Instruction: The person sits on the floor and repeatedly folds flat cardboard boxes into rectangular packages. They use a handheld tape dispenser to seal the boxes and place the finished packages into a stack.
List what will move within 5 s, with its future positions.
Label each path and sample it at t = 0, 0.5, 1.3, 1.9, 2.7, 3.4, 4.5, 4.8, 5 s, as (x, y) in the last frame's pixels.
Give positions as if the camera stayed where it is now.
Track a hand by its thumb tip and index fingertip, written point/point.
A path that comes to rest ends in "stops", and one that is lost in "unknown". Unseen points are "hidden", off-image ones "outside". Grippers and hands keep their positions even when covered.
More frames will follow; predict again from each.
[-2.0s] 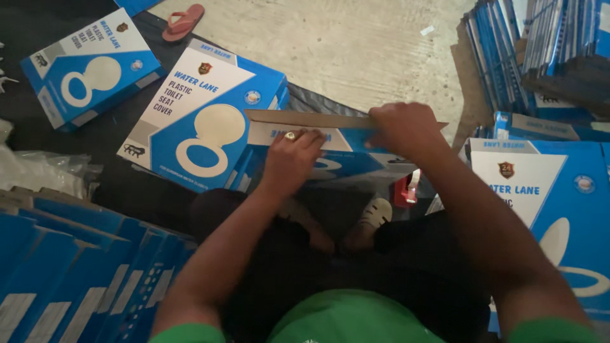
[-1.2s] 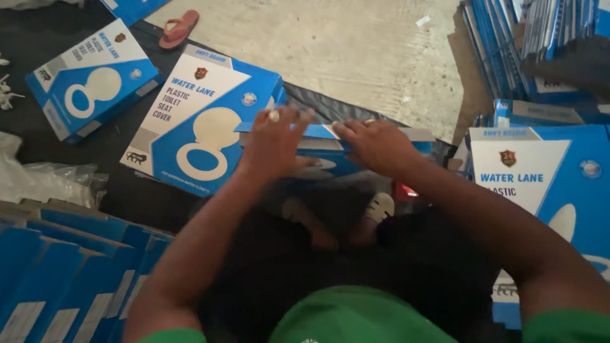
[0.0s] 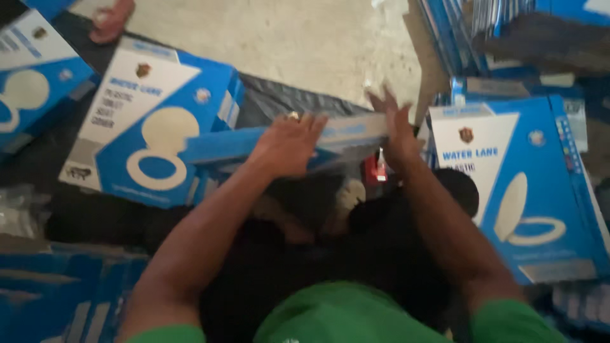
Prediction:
blue and white toilet seat cover box: (291, 148) (286, 145) (293, 141) (311, 133) (336, 112) (333, 112) (329, 109) (326, 108) (317, 109)
left hand: (319, 155)/(323, 113) (335, 151)/(335, 113) (341, 138)/(345, 100) (340, 126)/(352, 107) (351, 123)/(364, 104) (349, 123)/(362, 103) (338, 118)/(351, 100) (336, 120)/(351, 100) (341, 118)/(352, 99)
right hand: (414, 99)/(393, 82) (375, 123)/(371, 91) (372, 130)/(368, 98) (423, 128)/(429, 112) (378, 189)/(383, 191) (385, 191)/(385, 194) (378, 202)/(379, 204) (374, 202)/(373, 204) (387, 192)/(384, 195)

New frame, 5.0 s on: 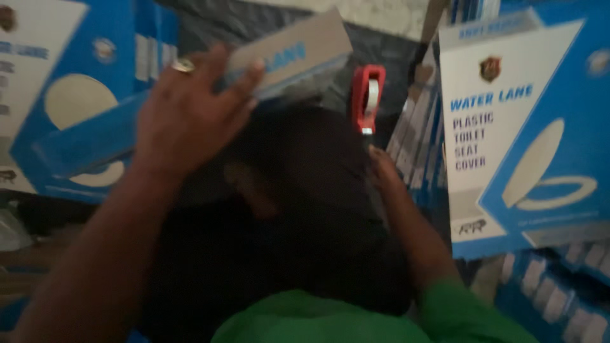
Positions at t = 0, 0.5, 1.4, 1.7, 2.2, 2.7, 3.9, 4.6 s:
blue and white toilet seat cover box: (195, 100) (159, 130) (172, 121) (172, 117) (184, 116) (170, 118) (183, 110) (174, 102)
left hand: (250, 101)/(257, 65) (215, 119)/(228, 82) (212, 121)/(223, 84) (209, 118)/(223, 84) (208, 116)/(227, 80) (208, 116)/(225, 82) (202, 142)/(180, 75) (172, 139)/(141, 90)
right hand: (371, 138)/(367, 141) (336, 84)/(333, 82) (314, 76)/(315, 78) (316, 76)/(317, 80) (327, 83)/(339, 36) (311, 91)/(312, 9) (268, 89)/(240, 33) (201, 107)/(137, 66)

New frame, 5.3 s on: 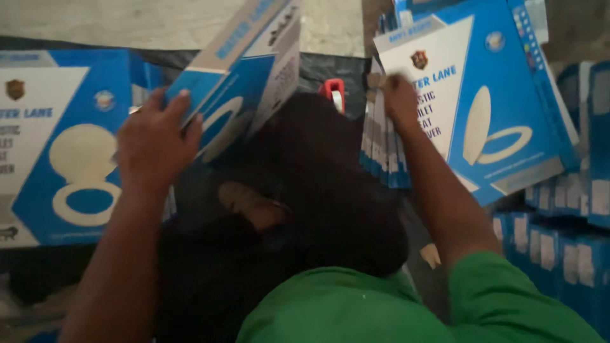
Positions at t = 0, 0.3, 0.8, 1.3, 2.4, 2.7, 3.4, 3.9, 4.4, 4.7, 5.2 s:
blue and white toilet seat cover box: (234, 86) (242, 75) (237, 79) (236, 82) (230, 90) (233, 70) (207, 88) (214, 88) (228, 88) (222, 93) (222, 96)
left hand: (197, 119)/(184, 94) (205, 119)/(190, 98) (210, 123)/(197, 100) (209, 123)/(195, 100) (200, 120)/(186, 98) (205, 120)/(194, 92) (188, 124)/(184, 101) (191, 124)/(187, 101) (196, 125)/(193, 101) stops
right hand: (378, 91)/(380, 83) (349, 132)/(351, 131) (342, 127)/(345, 127) (342, 126)/(346, 128) (345, 141)/(341, 144) (384, 104)/(379, 106) (244, 79)/(252, 86) (237, 77)/(240, 80) (253, 85)/(272, 72) (257, 88)/(274, 50) (223, 46)/(227, 28)

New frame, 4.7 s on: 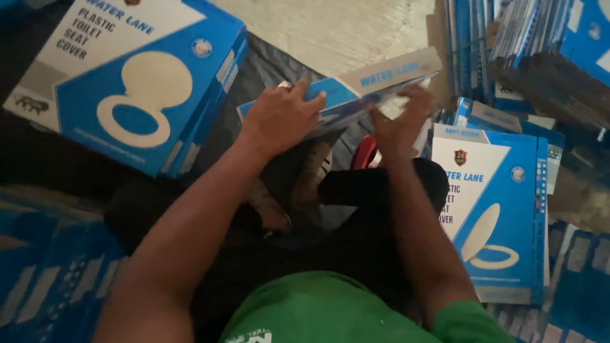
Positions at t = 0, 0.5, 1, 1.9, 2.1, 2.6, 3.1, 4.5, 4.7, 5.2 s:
blue and white toilet seat cover box: (341, 95) (339, 97) (324, 101) (338, 99) (335, 104) (329, 108) (329, 106) (319, 103) stops
left hand: (312, 112)/(321, 92) (313, 111)/(321, 92) (287, 137)/(299, 101) (286, 136)/(277, 115) (283, 142)/(284, 116) (280, 143)/(289, 120) (276, 143)/(290, 121) (271, 135)/(290, 115) (272, 134)/(293, 115) (269, 131)/(292, 111)
right hand: (362, 106)/(396, 85) (358, 63)/(366, 52) (334, 113)/(323, 73) (393, 181)/(391, 182) (374, 179)/(377, 179) (365, 178)/(370, 183) (365, 181)/(365, 182) (364, 188)/(364, 188) (363, 189)/(362, 190) (366, 185)/(363, 188)

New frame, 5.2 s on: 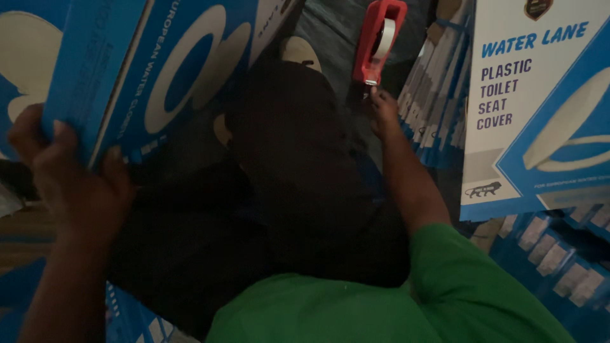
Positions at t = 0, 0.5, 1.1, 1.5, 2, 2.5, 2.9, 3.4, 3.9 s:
blue and white toilet seat cover box: (157, 57) (115, 42) outside outside outside outside (31, 19) outside outside
left hand: (105, 150)/(75, 136) (104, 154)/(44, 138) (72, 184)/(42, 187) (75, 183)/(47, 182) (69, 177)/(40, 176) (83, 183)/(19, 163) (86, 184)/(20, 169) (74, 194)/(16, 177) (78, 191)/(14, 181)
right hand: (373, 89)/(370, 94) (439, 68)/(429, 58) (78, 171)/(103, 160) (73, 158)/(99, 153) (64, 157)/(97, 149) (93, 138)/(117, 128) (139, 125)/(147, 98) (95, 153)/outside (33, 147)/(10, 99)

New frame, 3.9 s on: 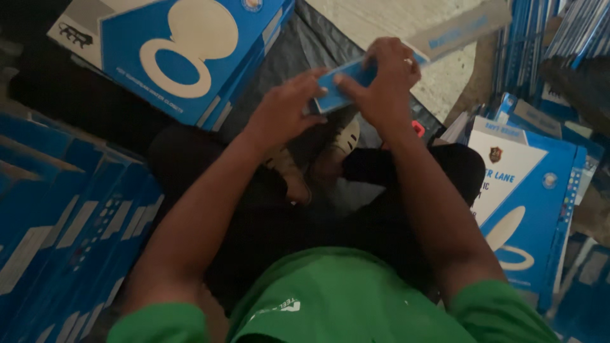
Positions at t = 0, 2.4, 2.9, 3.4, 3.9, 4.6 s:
flat blue and white toilet seat cover box: (515, 208) (498, 242) (562, 271) (449, 145) (389, 110) (391, 106)
left hand: (323, 120)/(319, 93) (218, 147)/(205, 148) (383, 198)/(395, 175) (397, 136)/(388, 120) (298, 65)/(302, 65) (301, 51)/(307, 44)
right hand: (335, 85)/(366, 63) (450, 298)/(452, 303) (534, 329)/(536, 317) (532, 274)/outside (439, 149)/(497, 106) (423, 143)/(462, 94)

